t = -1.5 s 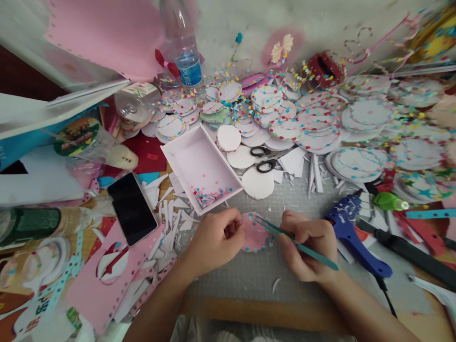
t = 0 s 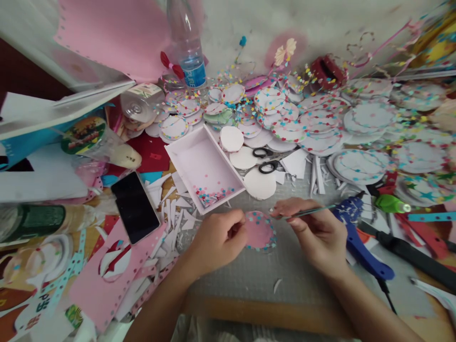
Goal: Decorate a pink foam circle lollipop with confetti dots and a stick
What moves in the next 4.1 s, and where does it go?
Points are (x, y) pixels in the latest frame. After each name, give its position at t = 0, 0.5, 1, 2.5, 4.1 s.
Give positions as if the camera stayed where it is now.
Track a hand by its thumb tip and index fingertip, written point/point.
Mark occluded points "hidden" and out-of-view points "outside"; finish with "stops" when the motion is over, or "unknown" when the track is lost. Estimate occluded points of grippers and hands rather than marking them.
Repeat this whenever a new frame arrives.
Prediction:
teal tweezers: (308, 212) (304, 216) (304, 214) (325, 230) (289, 216)
left hand: (241, 229)/(239, 236) (243, 230)/(242, 238) (243, 229)/(242, 237) (250, 227)/(243, 228) (256, 238)/(248, 240)
right hand: (289, 219)/(285, 215) (285, 219)/(279, 218) (284, 218)/(279, 218) (327, 213)/(307, 227) (274, 220)/(283, 232)

